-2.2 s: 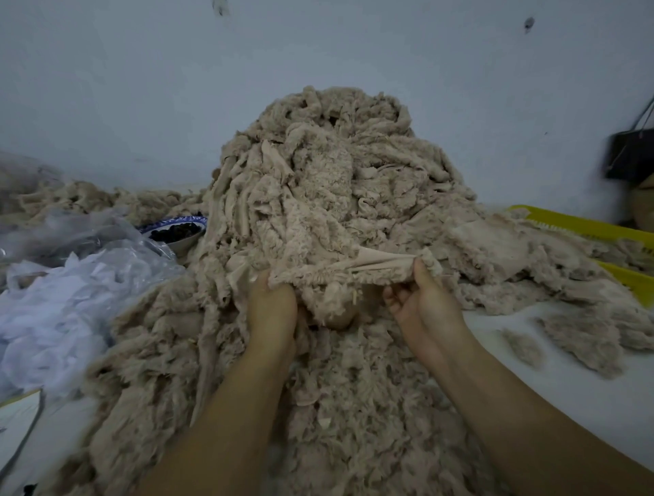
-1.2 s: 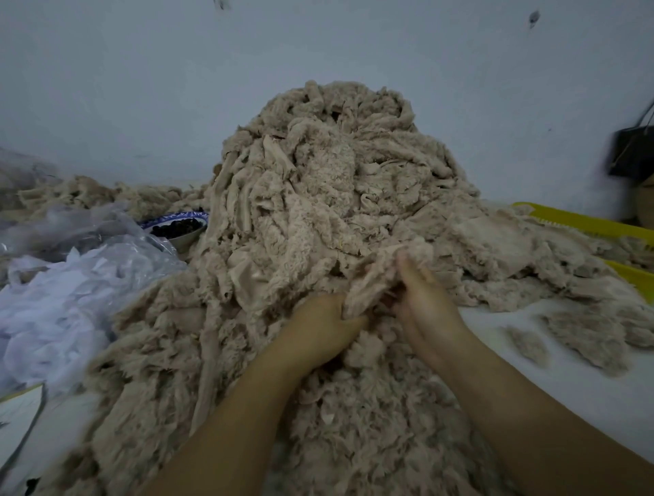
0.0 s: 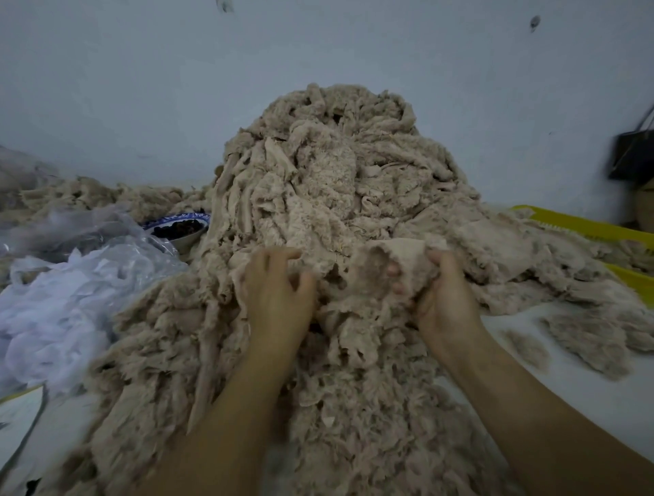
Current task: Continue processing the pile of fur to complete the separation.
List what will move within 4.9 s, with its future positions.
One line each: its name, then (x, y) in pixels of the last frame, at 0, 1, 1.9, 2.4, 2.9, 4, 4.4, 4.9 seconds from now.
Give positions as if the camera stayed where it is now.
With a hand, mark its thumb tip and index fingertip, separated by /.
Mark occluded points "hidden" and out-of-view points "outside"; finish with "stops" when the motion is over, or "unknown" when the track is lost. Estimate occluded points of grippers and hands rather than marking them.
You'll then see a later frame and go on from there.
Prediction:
beige fur fabric piece: (380, 281) (357, 286) (347, 291) (360, 295) (375, 304) (372, 308) (388, 323) (379, 325)
left hand: (305, 265)/(305, 259) (300, 244)/(309, 245) (287, 246)/(298, 256) (328, 248)/(333, 269) (362, 258)/(381, 288) (388, 298)/(402, 323) (387, 273)/(398, 305) (378, 296)/(389, 303)
right hand: (423, 251)/(398, 251) (376, 277)/(358, 293) (383, 273)/(373, 284) (406, 252)/(394, 287) (384, 258)/(369, 265) (383, 270)/(370, 275) (411, 272)/(402, 271) (396, 249)/(355, 271)

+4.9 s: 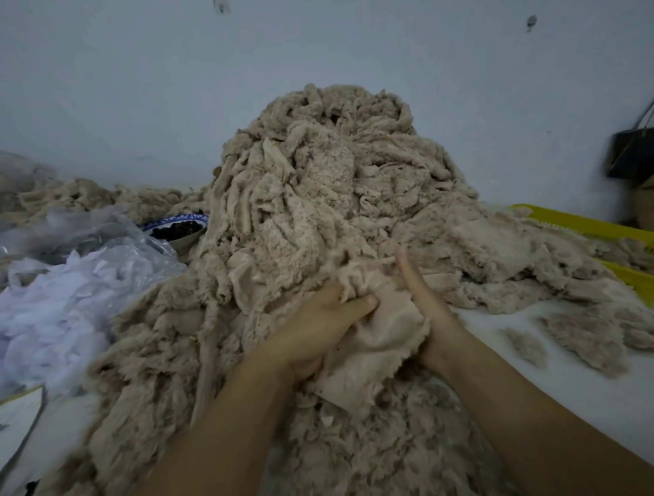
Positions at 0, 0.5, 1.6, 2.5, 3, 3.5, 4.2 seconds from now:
beige fur fabric piece: (376, 325) (366, 333) (346, 324) (310, 314) (346, 314) (324, 299) (352, 322)
left hand: (375, 296)/(386, 303) (373, 314)/(383, 327) (334, 257)/(346, 272) (255, 254)/(295, 252) (318, 232)/(338, 262) (314, 246)/(335, 255) (375, 282)/(372, 289)
right hand: (392, 248)/(351, 271) (368, 269)/(349, 282) (346, 276)/(341, 267) (317, 321)/(328, 330) (359, 263)/(354, 281) (347, 287)/(357, 301) (368, 260)/(362, 286)

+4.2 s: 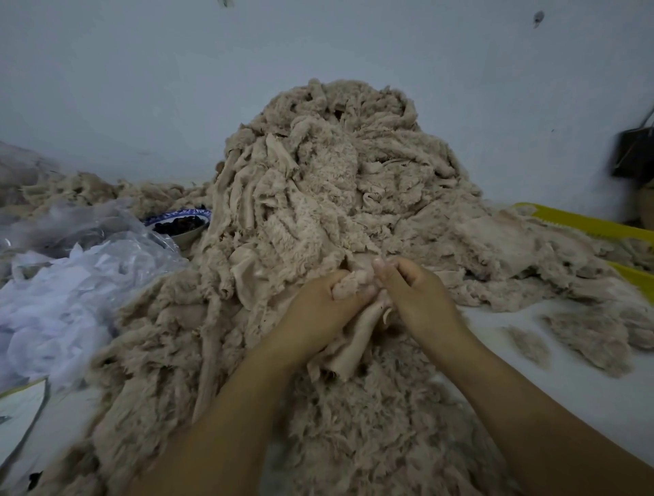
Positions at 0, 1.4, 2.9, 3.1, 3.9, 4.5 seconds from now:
beige fur fabric piece: (356, 317) (360, 305) (306, 301) (315, 303) (304, 289) (456, 204)
right hand: (373, 255)/(366, 282) (430, 251)/(412, 260) (363, 292)/(353, 299) (384, 281)/(368, 274) (329, 332)/(355, 354) (467, 217)/(433, 220)

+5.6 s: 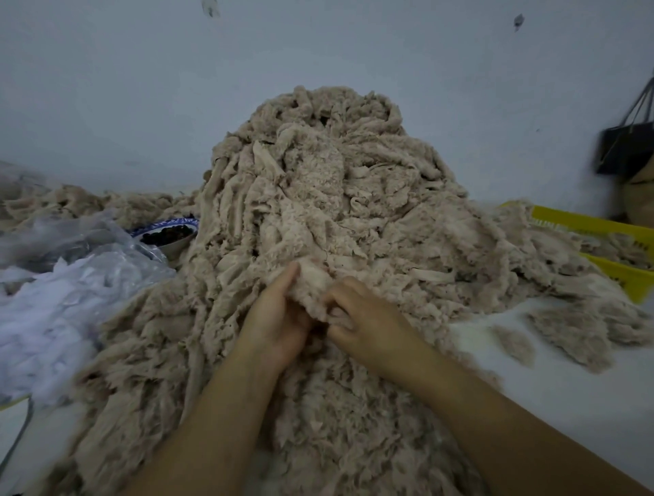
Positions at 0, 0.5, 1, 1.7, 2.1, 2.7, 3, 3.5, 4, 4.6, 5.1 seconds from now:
beige fur fabric piece: (315, 288) (337, 289) (305, 287) (324, 290) (333, 313) (319, 315) (332, 314) (337, 309) (365, 307) (358, 312) (353, 309)
left hand: (298, 260)/(324, 261) (337, 261)/(357, 292) (270, 272)/(287, 271) (360, 297)/(374, 295) (332, 283)/(342, 300) (266, 266)/(282, 254) (319, 269)/(351, 275) (231, 278)/(232, 266) (329, 270)/(342, 293) (302, 255)/(315, 268) (325, 260)/(339, 270)
right hand: (328, 321)/(317, 302) (360, 294)/(352, 285) (320, 299)/(335, 315) (344, 282)/(349, 311) (330, 296)/(339, 316) (344, 309)/(359, 327) (315, 298)/(324, 317) (365, 265)/(351, 288) (374, 258)/(357, 261) (364, 269)/(344, 284) (372, 259)/(359, 273)

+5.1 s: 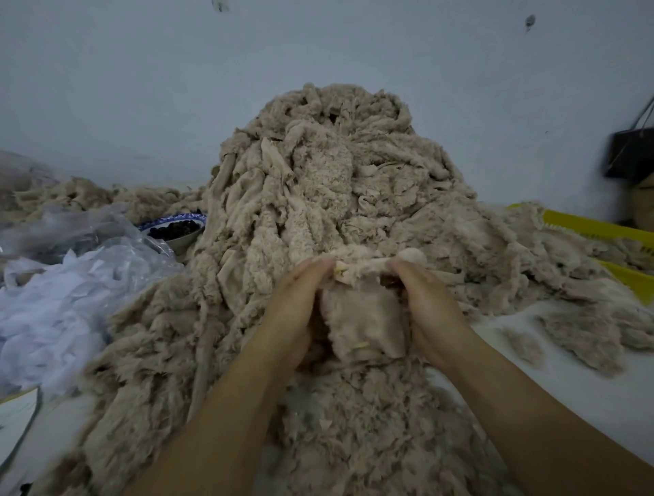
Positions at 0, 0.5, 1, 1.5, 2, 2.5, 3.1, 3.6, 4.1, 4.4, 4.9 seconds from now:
beige fur fabric piece: (363, 307) (343, 296) (499, 232) hidden hidden hidden hidden hidden hidden hidden hidden
beige fur fabric piece: hidden hidden hidden (346, 285) (337, 290) (349, 303) (338, 298) (338, 306) (336, 311) (343, 311) (354, 310)
left hand: (336, 258)/(349, 268) (324, 245)/(345, 244) (299, 259)/(290, 258) (345, 269)/(355, 271) (287, 248)/(298, 238) (280, 235)/(330, 253) (313, 253)/(330, 259) (289, 248)/(288, 261) (268, 251)/(272, 256) (333, 257)/(345, 272) (237, 267)/(248, 268)
right hand: (383, 257)/(369, 271) (369, 264)/(354, 248) (461, 231)/(411, 242) (339, 287)/(330, 282) (371, 289)/(382, 308) (380, 259)/(363, 268) (354, 279)/(346, 288) (361, 274)/(349, 293) (358, 272)/(382, 311) (332, 295)/(334, 309) (373, 260)/(369, 289)

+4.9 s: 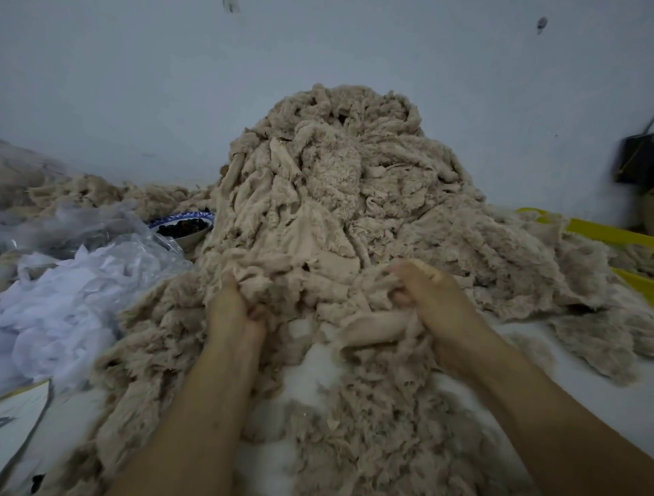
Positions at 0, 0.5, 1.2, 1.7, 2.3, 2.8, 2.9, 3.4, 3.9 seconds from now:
beige fur fabric piece: (363, 312) (368, 338) (388, 348) (365, 353) (348, 365) (369, 370) (367, 370) (353, 372) (370, 355)
left hand: (245, 266)/(257, 268) (386, 304)/(390, 318) (386, 307)/(397, 317) (351, 274)/(358, 286) (282, 252)/(316, 258) (365, 273)/(374, 281) (360, 273)/(371, 281) (274, 265)/(292, 266) (358, 258)/(373, 277)
right hand: (383, 263)/(379, 291) (368, 272)/(347, 295) (367, 277)/(347, 288) (349, 299)/(373, 325) (332, 340)/(368, 353) (360, 270)/(342, 289) (353, 278)/(355, 311) (340, 325)/(374, 337) (385, 264)/(376, 261)

